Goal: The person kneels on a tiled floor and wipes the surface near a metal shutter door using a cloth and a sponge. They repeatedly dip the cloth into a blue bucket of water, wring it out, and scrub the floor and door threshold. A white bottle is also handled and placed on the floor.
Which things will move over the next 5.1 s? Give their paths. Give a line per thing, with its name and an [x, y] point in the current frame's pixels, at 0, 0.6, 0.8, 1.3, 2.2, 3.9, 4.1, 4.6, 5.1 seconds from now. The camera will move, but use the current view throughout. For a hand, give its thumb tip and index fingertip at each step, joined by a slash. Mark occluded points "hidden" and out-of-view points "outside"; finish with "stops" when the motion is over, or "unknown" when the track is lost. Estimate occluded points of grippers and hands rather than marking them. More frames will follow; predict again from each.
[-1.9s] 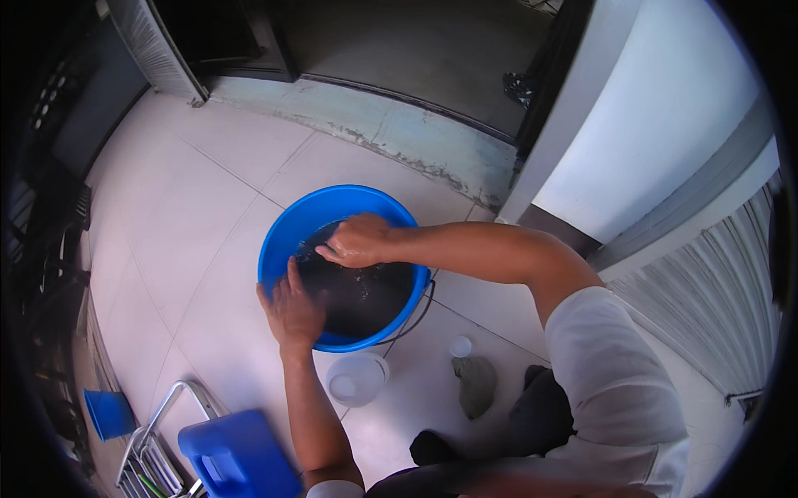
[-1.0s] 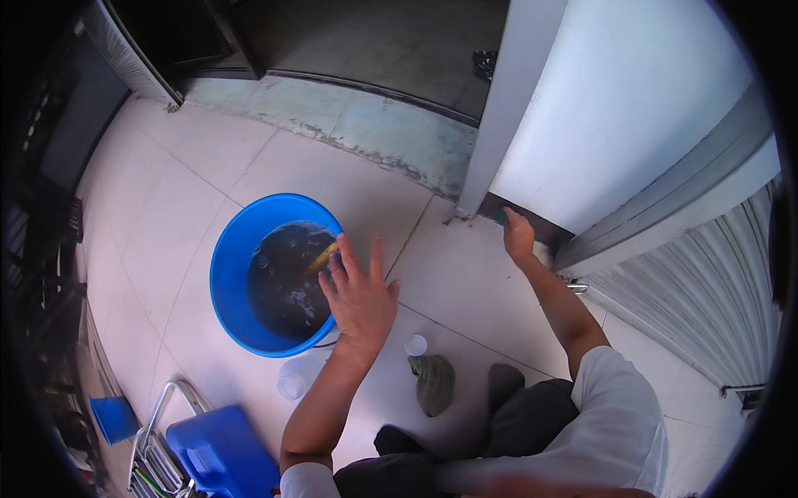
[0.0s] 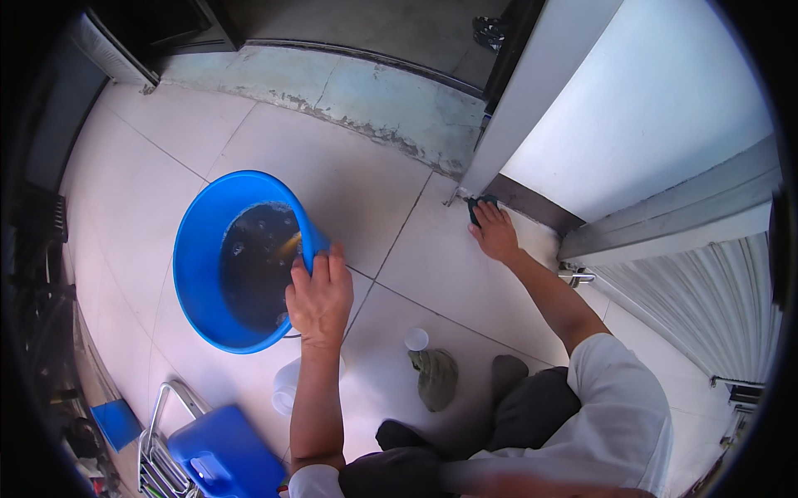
dark green scouring pad: [483, 209] [465, 216] [453, 225] [530, 230] [550, 238] [539, 278] [543, 256] [583, 302] [479, 242]
left hand: [330, 264]/[331, 243] [336, 264]/[332, 244] [336, 262]/[333, 246] [330, 263]/[331, 248] [332, 261]/[330, 245] [362, 289]/[362, 261] [398, 353]/[396, 313] [444, 407]/[462, 373] [430, 369]/[431, 334]
right hand: [469, 232]/[476, 211] [458, 235]/[461, 214] [449, 243]/[450, 221] [511, 246]/[526, 226] [519, 255]/[543, 240] [507, 287]/[532, 270] [507, 277]/[532, 257] [557, 319]/[572, 300] [473, 279]/[474, 249]

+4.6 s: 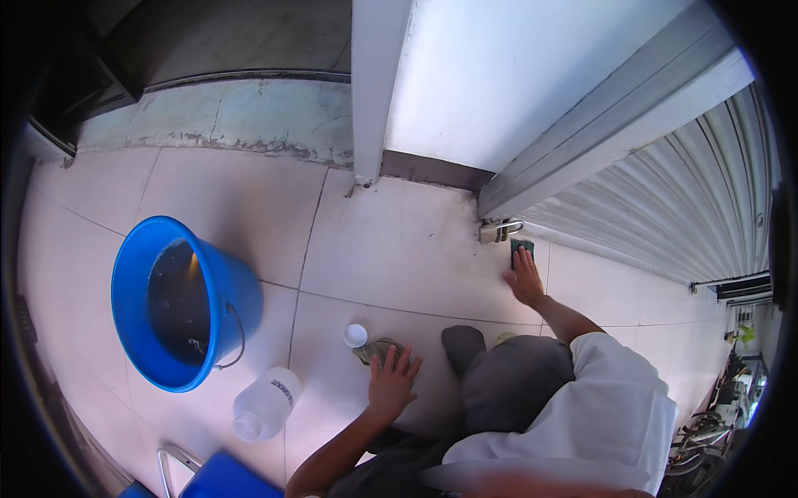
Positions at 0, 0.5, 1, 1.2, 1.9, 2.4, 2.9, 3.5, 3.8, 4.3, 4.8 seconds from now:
dark green scouring pad: [522, 253] [394, 223] [334, 227] [340, 176] [333, 170] [328, 190] [323, 210] [255, 162] [316, 169] [273, 161] [331, 219]
white plastic bottle: [266, 405] [266, 405] [266, 405] [266, 405] [270, 414] [243, 418] [206, 411] stops
left hand: [412, 395]/[416, 357] [380, 361]/[368, 327] [346, 350]/[321, 316] [346, 348]/[320, 314] [320, 387]/[310, 365] [276, 387]/[265, 366] [304, 345]/[292, 322] [233, 301]/[210, 290] [236, 302]/[213, 292] [232, 302]/[210, 293] [231, 298]/[209, 291]
right hand: [500, 276]/[511, 254] [398, 262]/[392, 232] [346, 268]/[333, 235] [328, 224]/[333, 189] [320, 219]/[330, 182] unknown

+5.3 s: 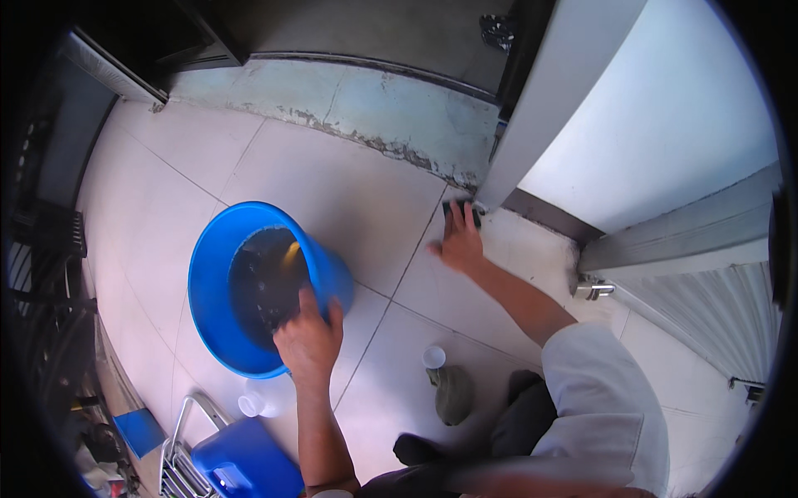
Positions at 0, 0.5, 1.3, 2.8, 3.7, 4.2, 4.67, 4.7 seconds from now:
dark green scouring pad: [461, 213] [484, 220] [417, 232] [393, 268] stops
olive green cloth: [453, 393] [453, 393] [453, 393] [394, 181] [450, 204] [445, 223] [447, 241] [446, 235]
right hand: [429, 250]/[451, 225] [467, 258]/[478, 233] [412, 271]/[414, 249] [393, 211]/[387, 190] [429, 223]/[442, 209] [447, 262]/[444, 230] [423, 234]/[437, 206] [421, 226]/[437, 199]

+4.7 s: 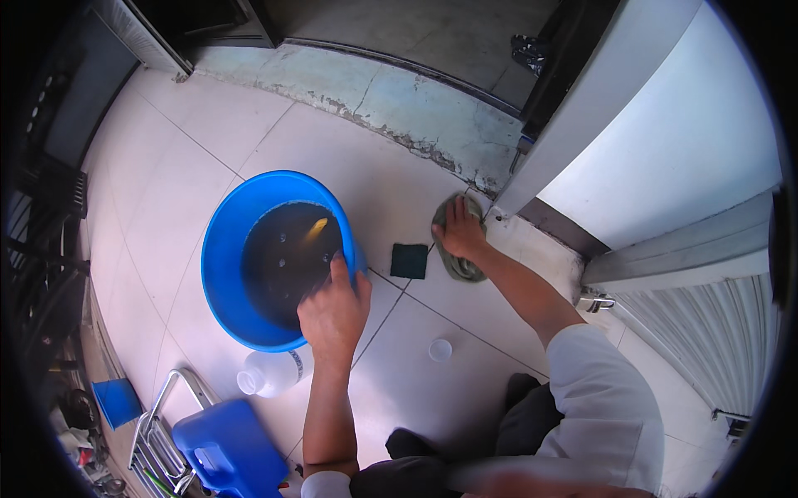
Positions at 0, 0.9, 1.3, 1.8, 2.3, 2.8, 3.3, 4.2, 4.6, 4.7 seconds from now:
olive green cloth: [461, 237] [498, 276] [500, 255] [504, 264] [548, 268] [561, 288] [563, 290] [568, 330] [606, 362] [605, 357]
left hand: [355, 276]/[337, 261] [353, 278]/[334, 259] [353, 276]/[333, 259] [351, 274]/[330, 261] [349, 272]/[329, 260] [351, 269]/[333, 253] [350, 270]/[331, 254] [344, 268]/[324, 251] [337, 269]/[318, 251] [334, 268]/[315, 253]
right hand: [436, 225]/[454, 202] [474, 284]/[471, 255] [481, 254]/[490, 228] [489, 259]/[494, 239] [532, 260]/[542, 241] [549, 271]/[562, 278] [553, 267]/[568, 269] [556, 325]/[559, 313] [605, 350]/[618, 341] [605, 343]/[617, 338]

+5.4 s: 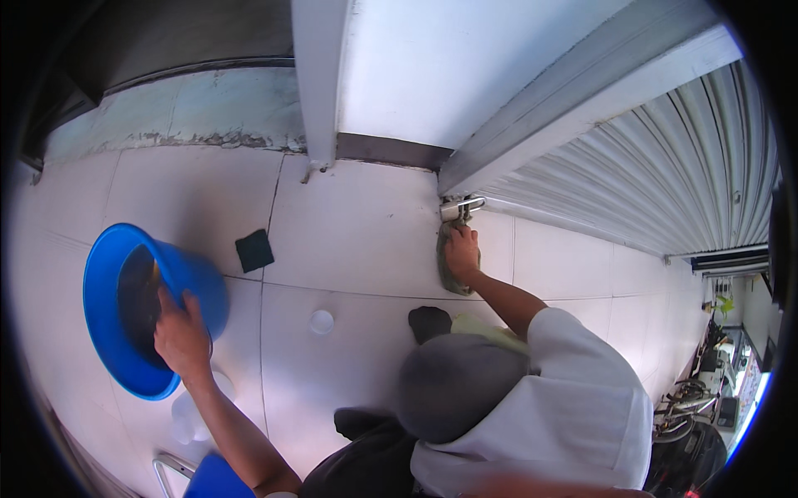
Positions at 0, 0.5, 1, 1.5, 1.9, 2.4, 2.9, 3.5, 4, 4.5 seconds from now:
olive green cloth: [454, 256] [470, 254] [471, 250] [475, 248] [491, 259] [404, 217] [415, 220] [409, 217] [397, 218] [392, 217]
left hand: [182, 292]/[162, 286] [183, 294]/[163, 284] [387, 255]/[392, 215] [443, 229]/[438, 212] [445, 224]/[442, 214] [423, 221]/[426, 207] [418, 213]/[416, 201] [411, 242]/[409, 208] [428, 234]/[445, 219] [432, 229]/[446, 222]
right hand: [449, 242]/[451, 228] [453, 257]/[482, 234] [473, 259]/[477, 232] [478, 256]/[479, 230] [485, 274]/[491, 245] [400, 230]/[409, 202] [416, 234]/[418, 222] [445, 230]/[445, 225] [455, 236]/[448, 225] [454, 239]/[447, 229]

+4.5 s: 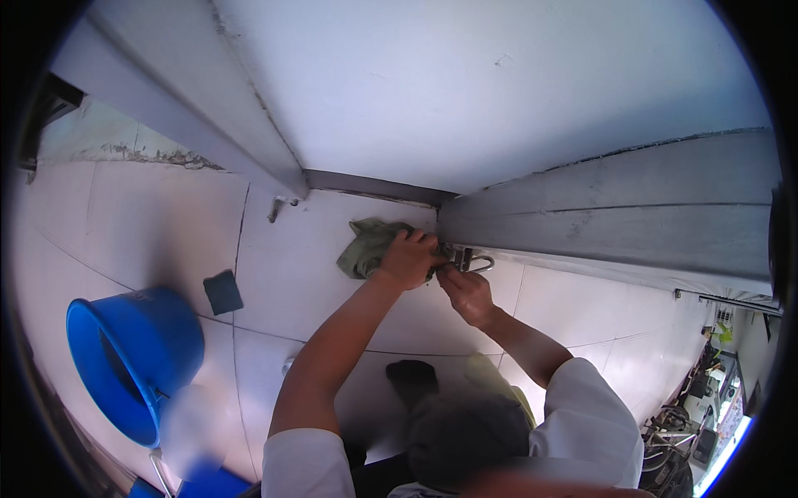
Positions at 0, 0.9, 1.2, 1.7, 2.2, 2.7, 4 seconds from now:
olive green cloth: [380, 249] [366, 231] [330, 239] [315, 278] [347, 254] [285, 255] [335, 226]
large blue bucket with handle: [133, 361] [133, 361] [133, 361] [133, 361] [133, 361] [118, 352] [79, 312]
left hand: [426, 268]/[444, 260] [404, 243]/[415, 217] [362, 228]/[355, 198] [318, 254]/[302, 235] [187, 371]/[146, 340] [149, 376]/[133, 342] [332, 370]/[328, 333]
right hand: [448, 287]/[441, 277] [444, 287]/[439, 276] [448, 289]/[444, 279] [369, 289]/[367, 259] [343, 282]/[334, 242] [276, 278]/[259, 250] [348, 255]/[326, 227]

